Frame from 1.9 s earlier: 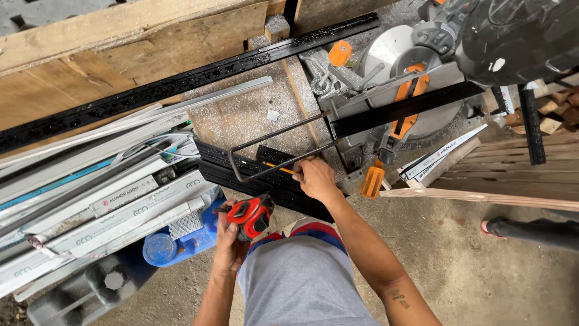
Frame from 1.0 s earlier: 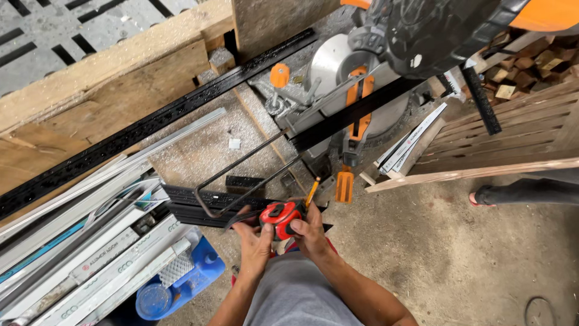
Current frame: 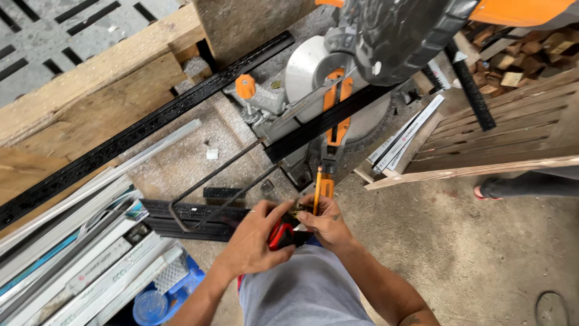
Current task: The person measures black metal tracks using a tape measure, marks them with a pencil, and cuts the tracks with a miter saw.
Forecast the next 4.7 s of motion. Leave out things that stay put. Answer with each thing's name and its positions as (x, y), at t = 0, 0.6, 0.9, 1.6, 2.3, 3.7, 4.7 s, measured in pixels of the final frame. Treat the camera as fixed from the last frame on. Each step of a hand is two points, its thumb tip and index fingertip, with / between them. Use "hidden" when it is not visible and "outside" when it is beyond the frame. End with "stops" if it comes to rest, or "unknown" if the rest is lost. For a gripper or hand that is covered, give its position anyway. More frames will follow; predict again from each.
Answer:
red and black tape measure: (283, 234) (251, 180) (255, 168) (253, 155) (252, 158) (257, 164) (258, 163)
orange pencil: (318, 191) (413, 89) (415, 78) (419, 85) (410, 83) (283, 148) (286, 143)
left hand: (289, 253)/(288, 201) (262, 194)/(257, 170) (267, 181)/(260, 153) (264, 169)/(260, 141) (258, 175)/(264, 144) (262, 182)/(260, 142) (264, 180)/(261, 142)
right hand: (302, 213)/(303, 203) (387, 93)/(386, 103) (388, 82)/(389, 99) (393, 87)/(390, 99) (388, 87)/(388, 103) (280, 152)/(283, 150) (279, 151)/(281, 148)

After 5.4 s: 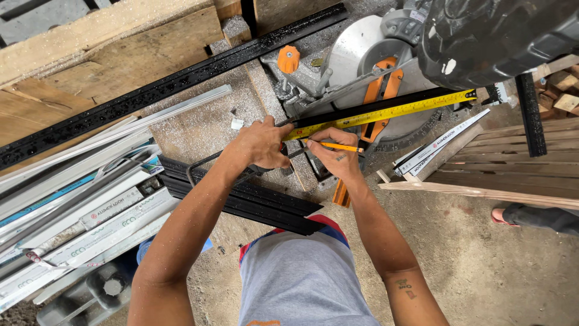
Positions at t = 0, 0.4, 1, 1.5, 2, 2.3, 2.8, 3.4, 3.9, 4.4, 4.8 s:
red and black tape measure: (281, 148) (286, 167) (267, 214) (262, 200) (258, 188) stops
orange pencil: (337, 146) (408, 167) (313, 196) (286, 189) stops
short black metal track with mitered end: (380, 106) (380, 106) (380, 106) (380, 106) (384, 161) (358, 247) (304, 118) (295, 121) (295, 120) (302, 118) (301, 121)
orange and black miter saw: (493, 38) (493, 38) (493, 38) (493, 38) (493, 38) (493, 38) (493, 38) (493, 38) (473, 37) (465, 83) (456, 79)
left hand: (287, 169)/(291, 126) (291, 191)/(288, 154) (274, 230)/(262, 188) (289, 200)/(280, 176) (335, 248)/(327, 213) (348, 245)/(371, 219) (309, 135)/(282, 122) (318, 130)/(286, 128) (318, 128)/(287, 126) (323, 130)/(294, 126) (325, 130)/(296, 130)
right hand: (311, 142)/(313, 140) (418, 151)/(397, 143) (300, 208)/(301, 201) (315, 172)/(317, 161) (364, 178)/(371, 169) (377, 289)/(376, 259) (348, 110)/(364, 91) (560, 100)/outside outside (559, 163)/outside (547, 172)/(572, 155)

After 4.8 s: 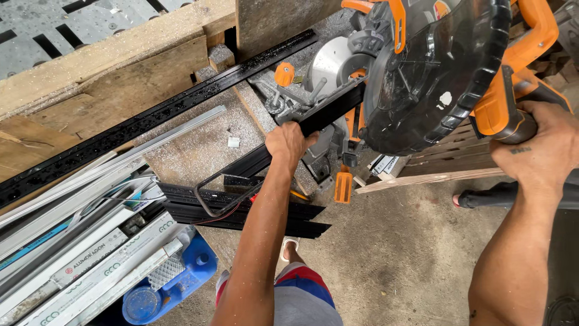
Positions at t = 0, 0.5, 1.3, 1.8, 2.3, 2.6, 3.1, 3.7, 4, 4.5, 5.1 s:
orange and black miter saw: (434, 77) (433, 77) (434, 79) (433, 86) (431, 91) (429, 91) (426, 91) (423, 92) (422, 93) (422, 94) (433, 91)
right hand: (504, 134)/(517, 119) (503, 138)/(516, 123) (500, 147)/(511, 126) (505, 151)/(512, 130) (500, 152)/(506, 132) (499, 152)/(504, 131) (491, 153)/(499, 132) (486, 154)/(497, 133) (486, 154)/(495, 135) (485, 156)/(495, 136) (512, 145)/(521, 128)

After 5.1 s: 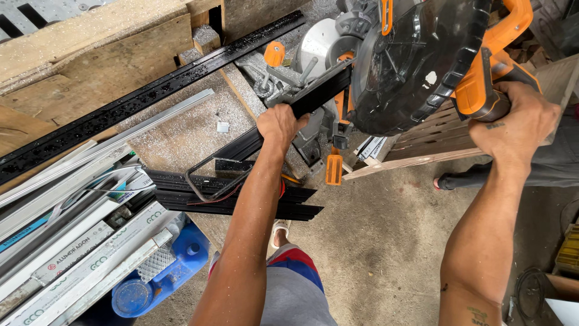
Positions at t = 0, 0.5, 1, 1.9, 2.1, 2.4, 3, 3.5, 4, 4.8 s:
orange and black miter saw: (421, 63) (414, 62) (412, 65) (408, 66) (407, 68) (405, 68) (399, 77) (425, 52) (417, 59) (408, 65)
right hand: (488, 119)/(496, 102) (479, 129)/(487, 108) (468, 132)/(480, 113) (463, 135)/(470, 118) (461, 135)/(469, 119) (455, 135)/(465, 119) (444, 143)/(454, 124) (498, 112)/(508, 91) (485, 120)/(495, 103) (463, 133)/(473, 114)

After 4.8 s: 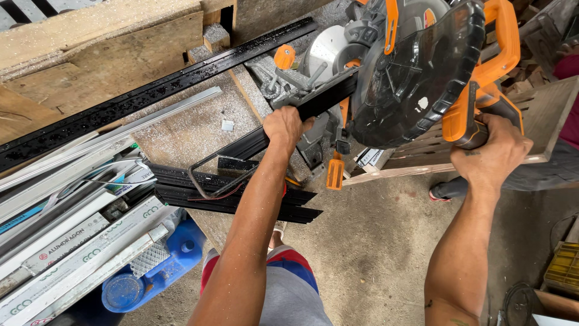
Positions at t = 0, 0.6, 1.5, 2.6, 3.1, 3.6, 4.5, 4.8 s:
short black metal track with mitered end: (288, 115) (270, 127) (252, 245) outside outside outside (264, 324) outside
orange and black miter saw: (418, 77) (414, 85) (449, 54) hidden hidden hidden hidden hidden
left hand: (316, 122)/(290, 124) (296, 135)/(266, 135) (247, 263)/(213, 255) outside outside outside (247, 318)/outside outside
right hand: (467, 147)/(478, 130) (456, 143)/(472, 119) (352, 208)/(351, 194) (249, 275)/(246, 279) (247, 280)/(246, 283) (265, 309)/(247, 291) (255, 265)/(256, 260) (256, 286)/(251, 276)

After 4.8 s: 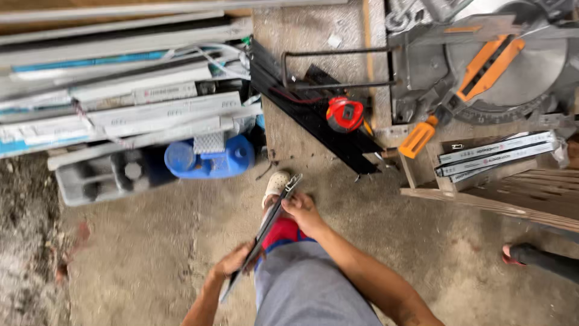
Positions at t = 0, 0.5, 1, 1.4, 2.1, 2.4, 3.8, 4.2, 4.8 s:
short black metal track with mitered end: (259, 238) (223, 213) (202, 193) (187, 188) (166, 177) (211, 174) (205, 166) (214, 141) (260, 158)
left hand: (253, 232)/(263, 251) (225, 227)/(213, 221) (199, 206)/(207, 209) (184, 205)/(185, 197) (167, 194)/(160, 177) (201, 181)/(202, 186) (202, 167)/(196, 182) (208, 160)/(198, 153) (251, 175)/(244, 150)
right hand: (283, 194)/(283, 186) (261, 201)/(256, 176) (248, 161)/(244, 151) (238, 154)/(238, 146) (236, 161)/(245, 144) (293, 172)/(314, 160) (242, 146)/(239, 148) (268, 136)/(284, 114) (353, 180)/(375, 178)

